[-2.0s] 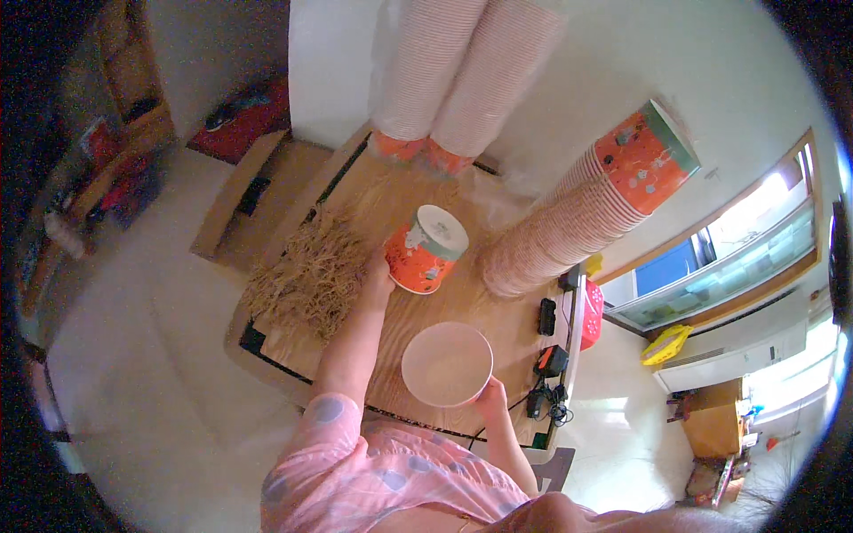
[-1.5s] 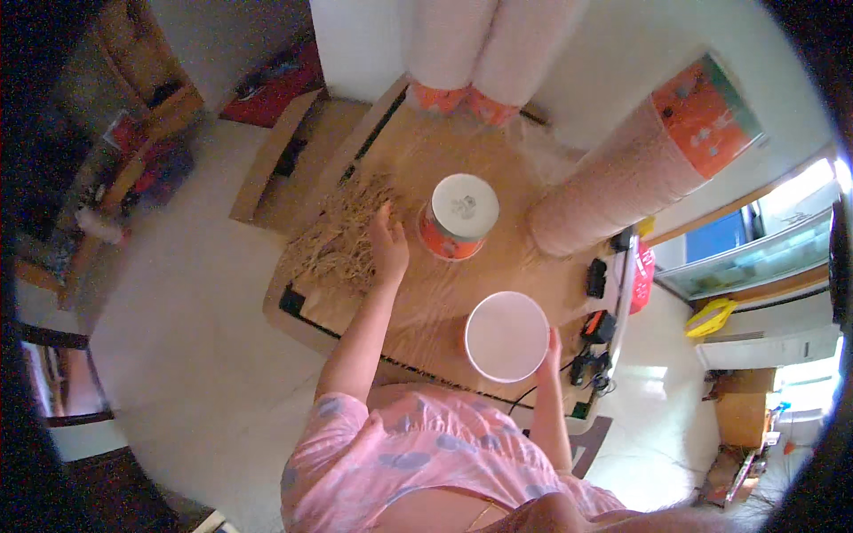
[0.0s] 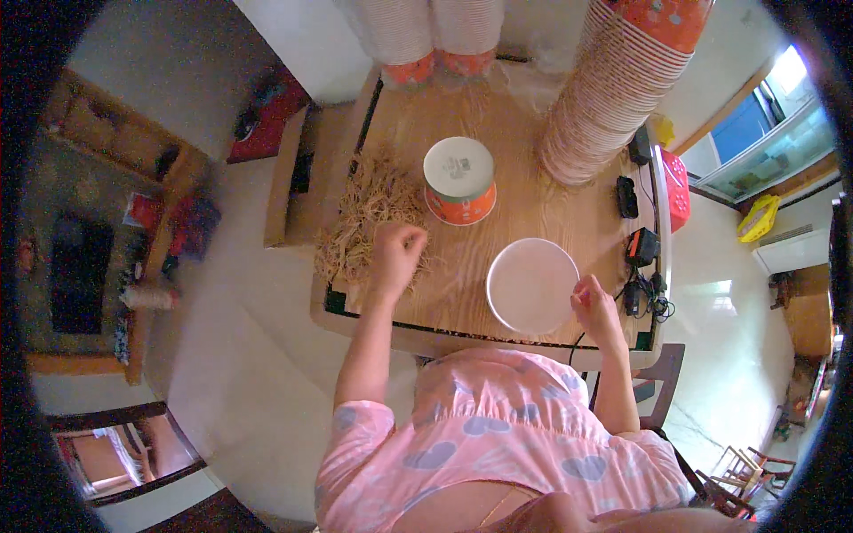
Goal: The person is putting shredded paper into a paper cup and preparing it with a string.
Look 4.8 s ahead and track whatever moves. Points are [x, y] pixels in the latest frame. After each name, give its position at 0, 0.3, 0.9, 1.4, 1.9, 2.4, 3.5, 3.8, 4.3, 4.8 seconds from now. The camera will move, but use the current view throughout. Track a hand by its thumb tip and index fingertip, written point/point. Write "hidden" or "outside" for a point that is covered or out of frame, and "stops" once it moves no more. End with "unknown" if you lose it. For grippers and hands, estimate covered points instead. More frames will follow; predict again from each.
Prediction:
orange paper cup with white interior: [533, 285] [531, 298] [532, 298] [534, 300] [534, 299] [534, 298] [512, 301] stops
piece of tan paper string: hidden [412, 255] [322, 203] [520, 284] [521, 283] [520, 292] [499, 299] [498, 303] [496, 303] [541, 290]
left hand: [422, 238]/[420, 234] [441, 256]/[439, 255] [248, 143]/[249, 138] [518, 287]/[518, 282] [522, 282]/[519, 280] [520, 294]/[518, 289] [543, 277]/[539, 278] [539, 283]/[536, 279] [535, 281]/[533, 279] [541, 287]/[542, 288]
right hand: [577, 299]/[583, 287] [577, 297]/[584, 295] [576, 285]/[577, 283] [530, 290]/[528, 267] [537, 282]/[538, 271] [534, 294]/[534, 292] [563, 281]/[558, 275] [560, 281]/[555, 276] [559, 282]/[556, 276] [554, 291]/[554, 288]

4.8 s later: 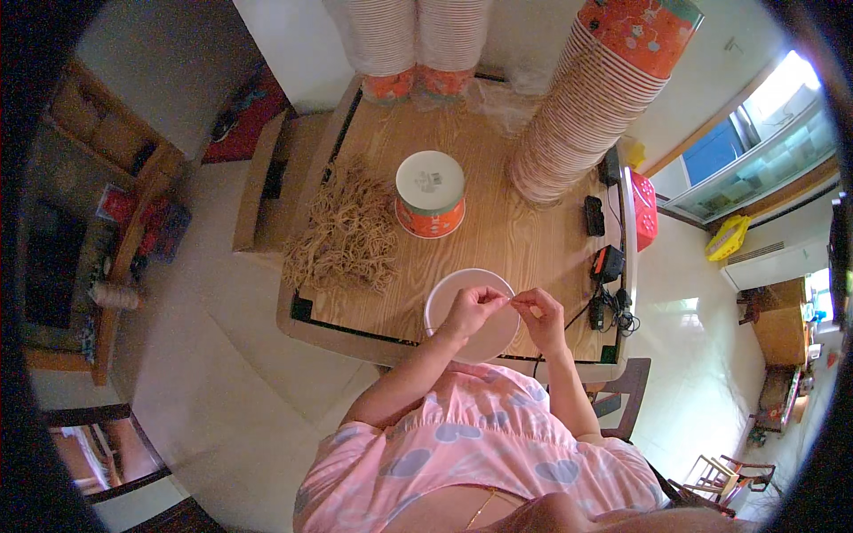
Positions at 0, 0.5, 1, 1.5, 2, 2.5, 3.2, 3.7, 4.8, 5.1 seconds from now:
orange paper cup with white interior: [472, 316] [471, 315] [470, 315] [468, 315] [472, 310] [508, 337] [501, 340] stops
piece of tan paper string: [505, 302] [509, 302] [452, 322] [452, 320] [512, 285] [500, 285] [489, 286] [469, 300] [464, 299] [493, 293]
left hand: [505, 300]/[506, 301] [509, 302]/[510, 300] [499, 294]/[493, 294] [500, 294]/[495, 293] [501, 294]/[506, 274] [494, 291]/[488, 287] [494, 288]/[493, 287] [492, 299]/[489, 293] stops
right hand: [518, 304]/[518, 301] [518, 300]/[518, 304] [518, 288]/[514, 286] [512, 290]/[507, 290] [522, 285]/[520, 287] [510, 280]/[510, 276] [496, 291]/[500, 277] [497, 299]/[501, 287] stops

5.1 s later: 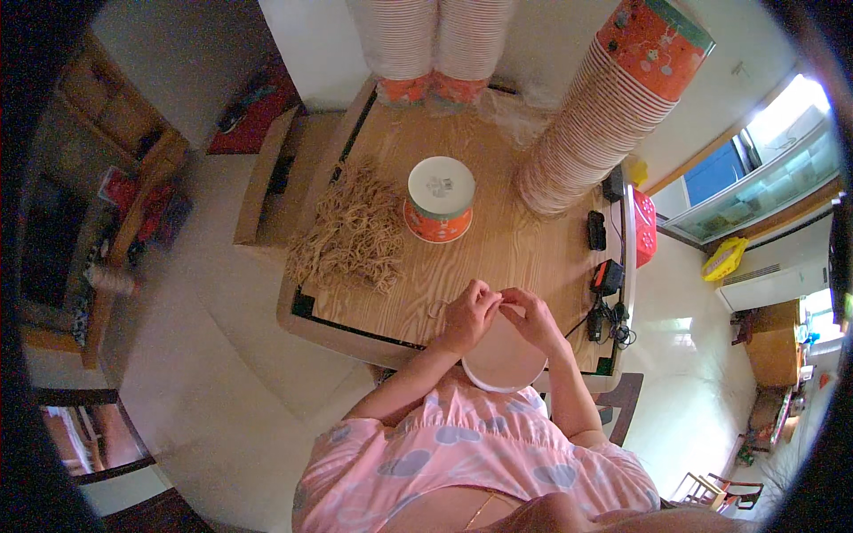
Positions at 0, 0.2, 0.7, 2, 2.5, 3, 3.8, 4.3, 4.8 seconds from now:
left hand: [499, 306]/[496, 300] [502, 304]/[500, 298] [502, 306]/[502, 297] [488, 314]/[488, 306] [493, 300]/[489, 297] [476, 296]/[476, 299] [491, 301]/[489, 297] [489, 295]/[488, 296] [481, 289]/[486, 295]
right hand: [505, 309]/[504, 296] [503, 308]/[504, 299] [504, 308]/[504, 299] [509, 301]/[509, 298] [502, 292]/[502, 291] [496, 282]/[499, 282] [494, 284]/[495, 283] [498, 295]/[503, 294] [495, 296]/[499, 292]

